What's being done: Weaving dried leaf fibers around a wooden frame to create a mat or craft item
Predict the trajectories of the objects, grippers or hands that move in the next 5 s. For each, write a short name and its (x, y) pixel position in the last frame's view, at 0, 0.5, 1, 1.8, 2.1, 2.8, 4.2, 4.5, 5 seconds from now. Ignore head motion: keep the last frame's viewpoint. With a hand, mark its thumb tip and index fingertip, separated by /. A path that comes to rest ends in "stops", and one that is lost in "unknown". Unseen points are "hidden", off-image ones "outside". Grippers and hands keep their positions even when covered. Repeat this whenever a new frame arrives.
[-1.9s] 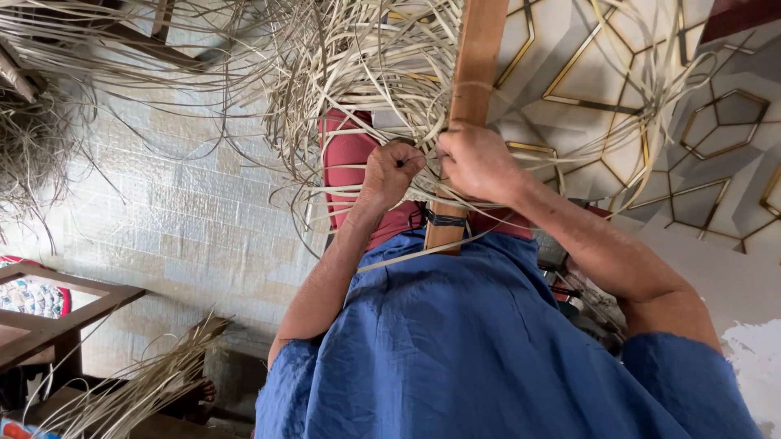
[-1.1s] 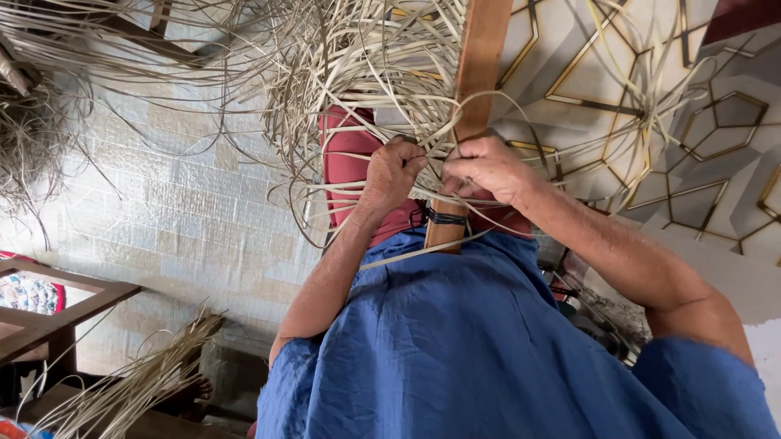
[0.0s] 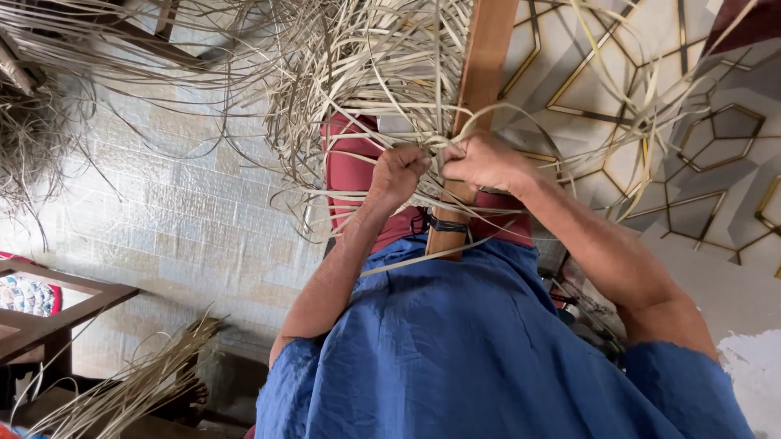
left hand: (427, 161)/(428, 168) (430, 158)/(426, 168) (431, 158)/(428, 166) (432, 160)/(427, 166) (432, 158)/(422, 169) (438, 156)/(420, 170) stops
right hand: (440, 173)/(446, 170) (444, 178)/(455, 165) (444, 173)/(451, 140) (438, 142)/(443, 141) (430, 139)/(444, 141) (475, 163)/(475, 133) (440, 136)/(450, 133) (439, 136)/(449, 130) (443, 142)/(462, 137)

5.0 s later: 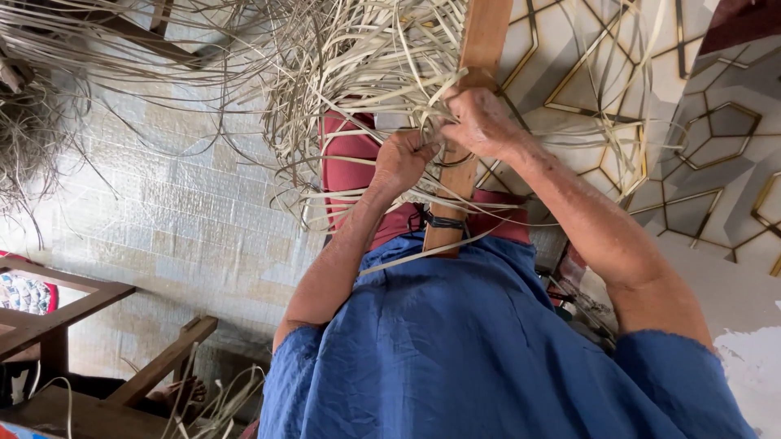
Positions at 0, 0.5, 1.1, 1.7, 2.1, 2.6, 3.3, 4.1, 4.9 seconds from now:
long wooden weaving frame: (478, 78) (478, 78) (478, 78) (478, 78) (478, 78) (478, 78) (478, 78) (467, 123) (468, 109)
bunch of dried leaf fibers: (388, 78) (388, 75) (385, 76) (393, 75) (393, 63) (397, 67) (395, 74) (392, 96) (385, 81)
left hand: (435, 146)/(428, 158) (436, 143)/(428, 156) (439, 144)/(427, 156) (441, 140)/(430, 151) (408, 91)/(410, 96) outside (403, 199)/(395, 213) (452, 221)/(445, 214) (450, 230)/(450, 225)
right hand: (439, 137)/(458, 132) (449, 166)/(472, 158) outside/(757, 7) (470, 185)/(475, 158) (478, 186)/(486, 197) (517, 191)/(525, 214) (509, 144)/(506, 120) (457, 138)/(485, 118) (455, 147)/(480, 125)

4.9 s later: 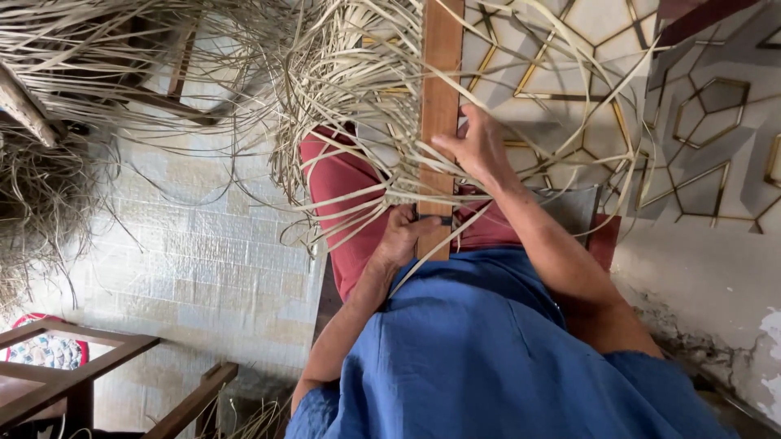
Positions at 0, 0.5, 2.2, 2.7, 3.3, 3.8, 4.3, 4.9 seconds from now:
long wooden weaving frame: (439, 100) (432, 98) (414, 143) (412, 134) (410, 106) stops
bunch of dried leaf fibers: (361, 88) (358, 88) (353, 129) (362, 123) (361, 121) (361, 118) stops
left hand: (441, 222)/(441, 217) (414, 241)/(416, 237) (72, 365)/(66, 374) (332, 208)/(331, 197) (387, 188)/(389, 186) (389, 186)/(390, 187) (397, 163)/(386, 191) (410, 174)/(383, 172)
right hand: (434, 139)/(456, 117) (426, 98)/(443, 58) (420, 40)/(419, 25) (425, 46)/(422, 21) (413, 190)/(410, 182) (422, 199)/(417, 190) (416, 191)/(420, 189) (408, 169)/(411, 162)

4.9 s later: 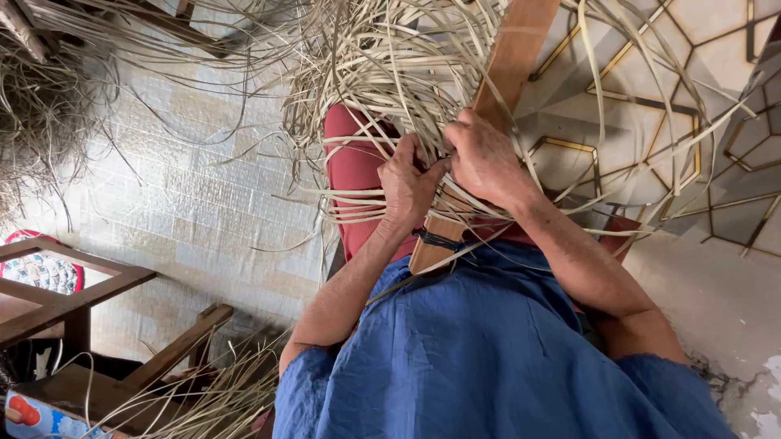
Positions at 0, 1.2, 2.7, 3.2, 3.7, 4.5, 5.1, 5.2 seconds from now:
left hand: (451, 164)/(423, 157) (47, 235)/(51, 221) (420, 173)/(428, 171) (430, 169)/(427, 177) (433, 171)/(432, 172) (431, 172)/(430, 174) (430, 167)/(432, 174) (432, 164)/(432, 173)
right hand: (449, 158)/(455, 151) (451, 160)/(445, 159) (422, 150)/(424, 147) (445, 198)/(449, 194) (447, 185)/(466, 180) (451, 134)/(440, 129) (453, 162)/(451, 158) (452, 177)/(448, 174)

